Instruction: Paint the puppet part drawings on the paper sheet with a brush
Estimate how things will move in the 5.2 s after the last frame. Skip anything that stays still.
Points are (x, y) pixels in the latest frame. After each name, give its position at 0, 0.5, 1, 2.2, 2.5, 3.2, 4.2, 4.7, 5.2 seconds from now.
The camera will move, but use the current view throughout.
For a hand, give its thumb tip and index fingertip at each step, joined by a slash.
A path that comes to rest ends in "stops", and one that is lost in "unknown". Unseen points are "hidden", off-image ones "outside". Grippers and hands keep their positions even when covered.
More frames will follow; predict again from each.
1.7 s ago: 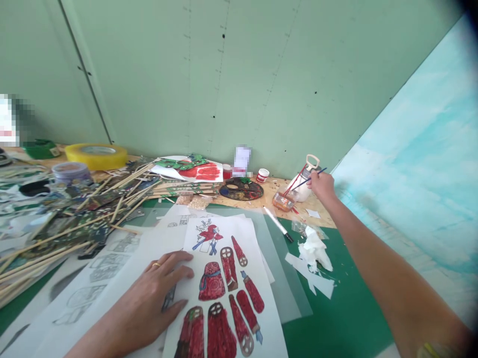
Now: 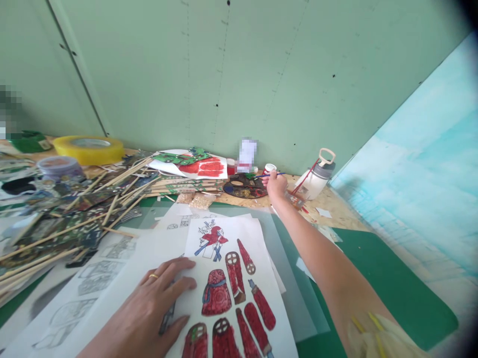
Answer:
blue paintbrush: (270, 175) (265, 177) (293, 199) (270, 296) (267, 301) (263, 300) (263, 299) (264, 298) (268, 295)
left hand: (176, 308)/(194, 285) (177, 309)/(194, 287) (182, 309)/(195, 290) (191, 320)/(200, 296) stops
right hand: (273, 170)/(264, 178) (267, 171)/(261, 179) (295, 193)/(288, 199) (266, 292)/(259, 300) (264, 297)/(256, 307) (258, 297)/(252, 306) (257, 298)/(250, 306) (259, 296)/(252, 303) (262, 290)/(256, 299)

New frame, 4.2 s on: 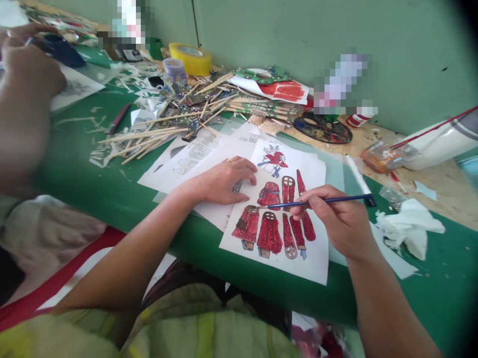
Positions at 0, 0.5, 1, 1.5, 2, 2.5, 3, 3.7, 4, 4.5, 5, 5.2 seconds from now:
right hand: (310, 199)/(300, 203) (313, 198)/(303, 201) (319, 195)/(309, 200) (312, 197)/(304, 202) (314, 197)/(305, 203) (314, 197)/(306, 203) (317, 197)/(307, 203) (319, 195)/(311, 202) (319, 196)/(310, 202) (313, 197)/(305, 204) (316, 198)/(308, 204) (311, 199)/(304, 206)

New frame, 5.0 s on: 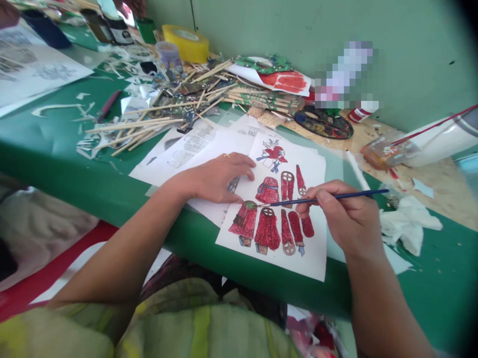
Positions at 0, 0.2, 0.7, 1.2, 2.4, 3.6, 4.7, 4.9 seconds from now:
blue paintbrush: (325, 198) (320, 199) (320, 200) (325, 198) (331, 198) (323, 198) (341, 196) (353, 194)
right hand: (317, 194)/(308, 200) (311, 195)/(304, 202) (313, 195)/(305, 201) (318, 192)/(309, 200) (323, 192)/(314, 198) (317, 191)/(309, 201) (336, 188)/(326, 196) (349, 183)/(340, 195)

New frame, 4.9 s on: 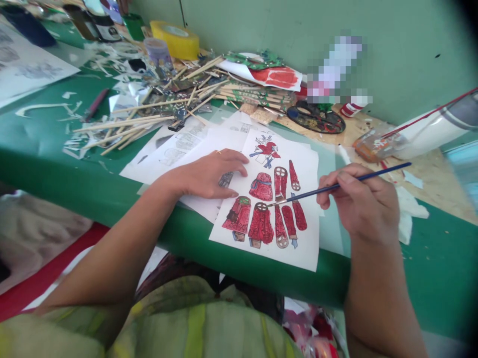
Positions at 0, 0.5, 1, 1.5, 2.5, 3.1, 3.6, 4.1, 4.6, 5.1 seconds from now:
blue paintbrush: (341, 185) (329, 187) (327, 187) (327, 188) (329, 187) (336, 185) (325, 187) (346, 180) (399, 193) (367, 253)
right hand: (337, 174)/(329, 187) (321, 181)/(313, 190) (318, 180)/(311, 190) (319, 181)/(311, 190) (322, 180)/(313, 191) (330, 178)/(320, 187) (319, 180)/(311, 190) (350, 168)/(344, 178) (426, 194)/(392, 185) (384, 266)/(351, 233)

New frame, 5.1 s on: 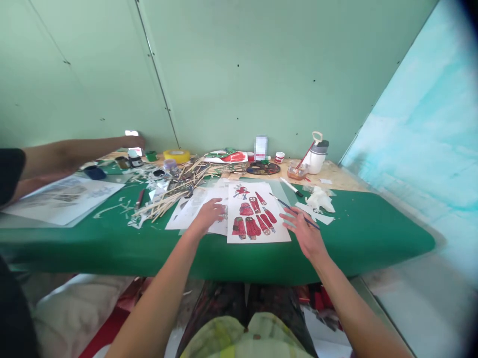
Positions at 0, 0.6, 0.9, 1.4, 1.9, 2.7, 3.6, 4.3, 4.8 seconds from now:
blue paintbrush: (297, 213) (299, 214) (298, 204) (293, 178) (312, 155) (315, 149) (317, 152) (319, 150) (287, 151)
paper sheet with red puppet part drawings: (255, 210) (254, 209) (252, 203) (248, 203) stops
left hand: (227, 208)/(223, 201) (233, 196)/(230, 197) (231, 194)/(228, 194) (226, 194)/(224, 190) (230, 193)/(232, 197) stops
right hand: (299, 212)/(291, 209) (301, 213)/(293, 209) (301, 204)/(293, 201) (293, 174)/(286, 176) (314, 148)/(310, 154) (315, 144)/(313, 149) (322, 146)/(318, 150) (321, 144)/(316, 149) (286, 146)/(285, 151)

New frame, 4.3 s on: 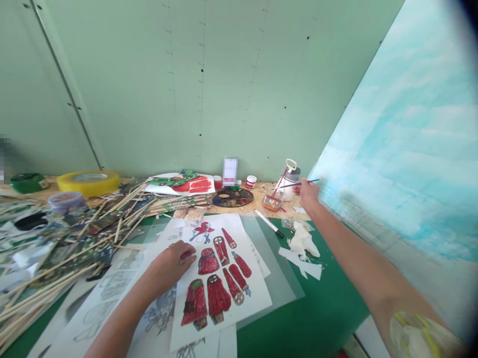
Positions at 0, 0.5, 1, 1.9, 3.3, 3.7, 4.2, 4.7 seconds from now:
blue paintbrush: (299, 183) (264, 180) (248, 184) (252, 183) (260, 236) (253, 243) (253, 245) (250, 247)
left hand: (194, 254)/(194, 255) (195, 255)/(196, 258) (195, 257)/(197, 259) (195, 256)/(196, 258) (197, 263)/(198, 264) (200, 274)/(198, 267) (199, 269)/(195, 266) (190, 272)/(194, 269)
right hand: (301, 176)/(296, 181) (263, 175)/(262, 180) (245, 180)/(246, 182) (249, 180)/(247, 185) (258, 224)/(260, 233) (250, 234)/(252, 242) (248, 240)/(249, 248) (244, 243)/(245, 252)

